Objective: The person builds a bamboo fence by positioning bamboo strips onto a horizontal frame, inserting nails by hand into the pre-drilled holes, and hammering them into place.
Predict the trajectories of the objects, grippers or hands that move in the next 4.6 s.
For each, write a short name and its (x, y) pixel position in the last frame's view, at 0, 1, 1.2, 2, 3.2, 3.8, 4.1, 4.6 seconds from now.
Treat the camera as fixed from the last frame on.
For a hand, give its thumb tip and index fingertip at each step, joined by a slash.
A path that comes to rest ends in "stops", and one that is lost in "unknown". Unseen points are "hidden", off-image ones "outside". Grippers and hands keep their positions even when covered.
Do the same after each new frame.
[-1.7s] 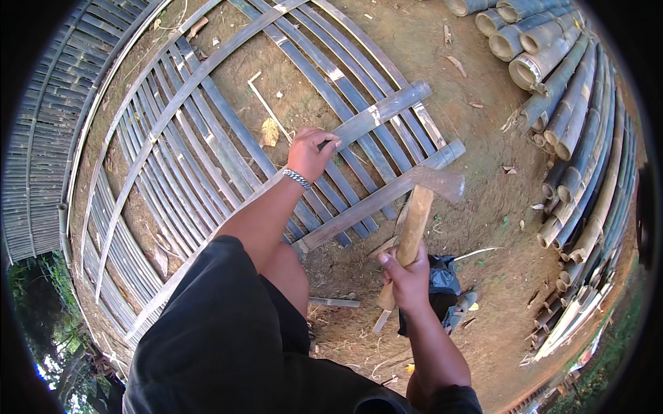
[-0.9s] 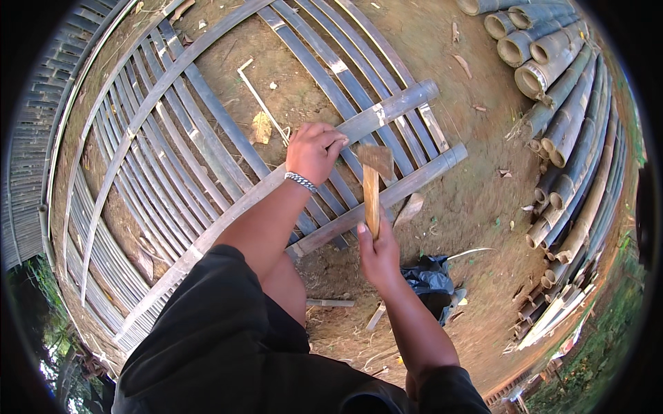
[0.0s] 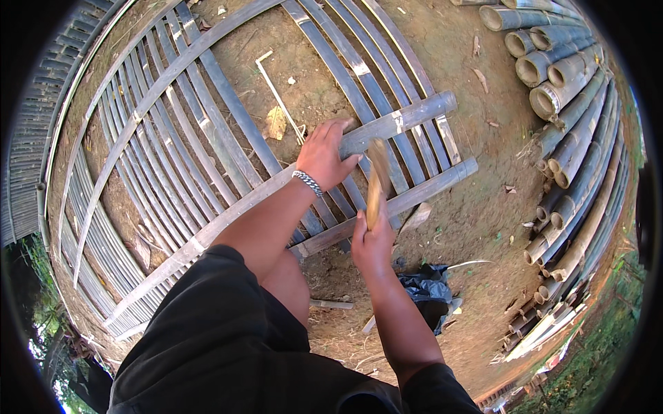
hatchet with wooden handle: (376, 186) (390, 189) (375, 182) (418, 233) (415, 231) (417, 232) (392, 203) (382, 184)
right hand: (361, 213)/(379, 189) (362, 213)/(383, 186) (360, 214)/(377, 191) (396, 227)/(401, 227) (393, 225)/(399, 223) (396, 230)/(403, 228) (371, 225)/(388, 214) (364, 210)/(377, 198)

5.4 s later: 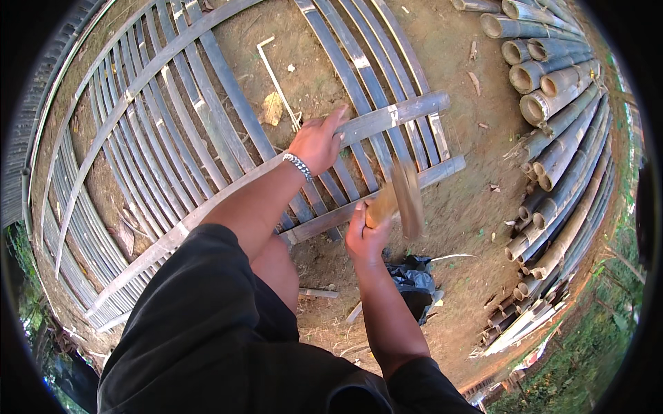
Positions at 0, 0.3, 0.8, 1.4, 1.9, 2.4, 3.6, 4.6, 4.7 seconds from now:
hatchet with wooden handle: (388, 202) (378, 175) (366, 178) (467, 210) (473, 216) (468, 222) stops
bamboo slat fence panel: (193, 135) (193, 135) (193, 135) (193, 135) (193, 135) (212, 163) (195, 207) (192, 217) (185, 221)
left hand: (337, 138)/(342, 107) (337, 138)/(343, 108) (338, 133)/(343, 106) (330, 126)/(336, 110) (303, 116)/(304, 96) (298, 239)/(291, 220) (291, 255)/(286, 237) (289, 269)/(276, 254) (284, 273)/(269, 257)
right hand: (354, 203)/(361, 198) (357, 200)/(363, 191) (354, 204)/(358, 197) (456, 231)/(467, 226) (433, 246)/(445, 224) (421, 226)/(426, 206) (371, 153)/(369, 127) (358, 98)/(346, 90) (341, 99)/(331, 96)

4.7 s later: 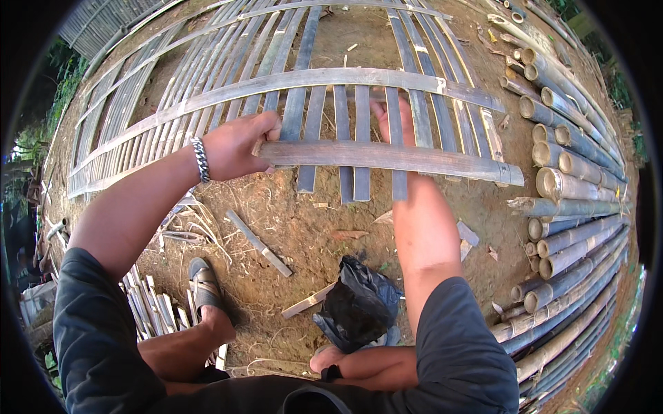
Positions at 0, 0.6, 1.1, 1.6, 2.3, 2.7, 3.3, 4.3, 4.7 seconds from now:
bamboo slat fence panel: (241, 66) (250, 76) (251, 91) stops
short loose bamboo strip: hidden (367, 177) (356, 194) (354, 193) (356, 193) (357, 193) (357, 194) stops
left hand: (267, 172)/(269, 138) (283, 174)/(286, 149) (294, 181)/(299, 164) (296, 182)/(299, 166) (298, 183)/(300, 166) (294, 204)/(279, 193) (298, 194)/(286, 186) stops
right hand: (389, 91)/(383, 86) (389, 179)/(385, 178) (398, 202)/(401, 209) (402, 211)/(402, 197) (411, 210)/(413, 198) (416, 204)/(431, 195) (419, 204)/(427, 198) (417, 211)/(425, 201) (417, 211)/(425, 197)

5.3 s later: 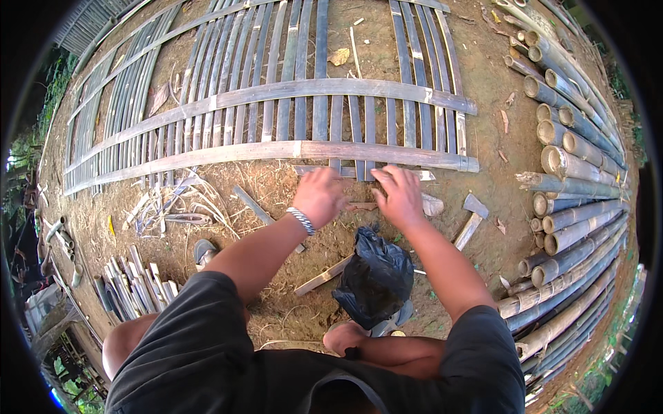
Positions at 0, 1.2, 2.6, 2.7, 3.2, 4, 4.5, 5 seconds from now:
left hand: (345, 195)/(344, 179) (349, 184)/(351, 174) (345, 217)/(346, 177) (345, 216)/(347, 177) (351, 219)/(338, 173) (350, 224)/(339, 174) (289, 199)/(293, 198) (345, 260)/(338, 253)
right hand: (376, 191)/(375, 174) (377, 186)/(373, 172) (393, 185)/(399, 171) (393, 185)/(399, 170) (358, 183)/(360, 168) (359, 185)/(360, 170) (430, 230)/(429, 211) (381, 283)/(378, 278)

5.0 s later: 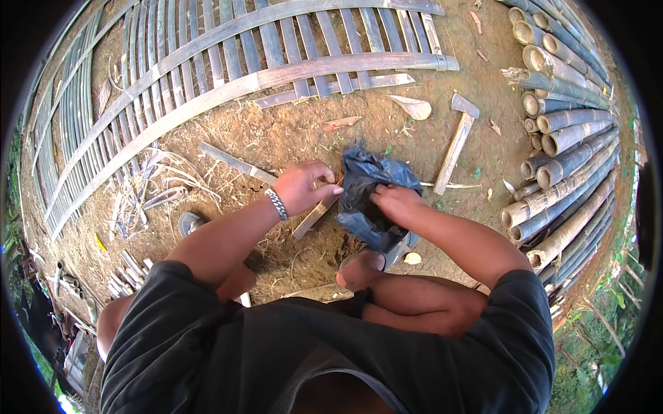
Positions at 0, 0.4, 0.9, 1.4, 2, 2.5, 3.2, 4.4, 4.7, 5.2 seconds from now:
small metal nail: hidden hidden (373, 188) (367, 168) (302, 112) (297, 73) (297, 77) (290, 63) stops
left hand: (335, 187)/(326, 182) (330, 196)/(325, 192) (369, 194)/(370, 184) (359, 166)/(364, 167) (303, 113)/(301, 116) (293, 74)/(290, 73) (290, 77)/(291, 74) (286, 65)/(283, 61) stops
right hand: (380, 205)/(376, 200) (386, 206)/(382, 204) (383, 191)/(382, 182) (369, 164)/(371, 160) (381, 126)/(385, 121) (427, 140)/(431, 138) (358, 130)/(370, 117) (297, 102)/(306, 84) (298, 104)/(310, 79) (299, 97)/(301, 65)

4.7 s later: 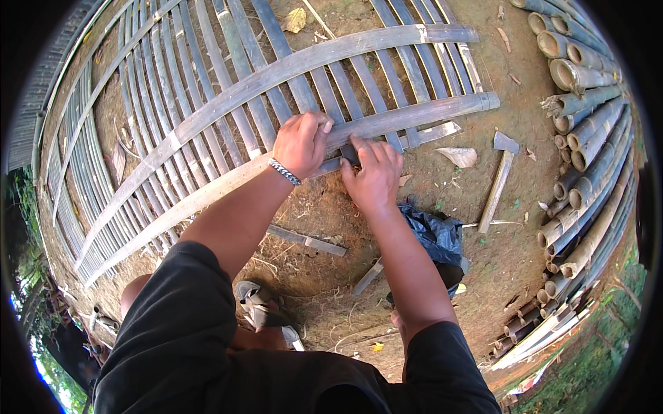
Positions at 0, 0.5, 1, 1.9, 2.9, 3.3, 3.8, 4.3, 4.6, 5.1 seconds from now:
hatchet with wooden handle: (498, 181) (498, 181) (498, 181) (498, 181) (497, 180) (499, 179) (382, 171) (380, 169) (382, 173) (374, 169)
small metal nail: (331, 123) (328, 123) (331, 123) (333, 124) (344, 133) (346, 133) (347, 133) (346, 133) (348, 135) hidden
left hand: (325, 123)/(322, 122) (325, 122)/(321, 118) (325, 123)/(322, 121) (327, 125)/(323, 121) (336, 137)/(338, 133) (337, 138)/(340, 134) (339, 138)/(340, 136) (339, 136)/(340, 135) (337, 138)/(338, 135) (321, 120)/(326, 93)
right hand: (345, 165)/(354, 137) (344, 157)/(342, 121) (345, 157)/(343, 121) (345, 159)/(344, 120) (486, 194)/(505, 192) (489, 195)/(500, 189) (386, 205)/(394, 186) (383, 203)/(389, 180) (381, 205)/(391, 180) (379, 202)/(385, 177)

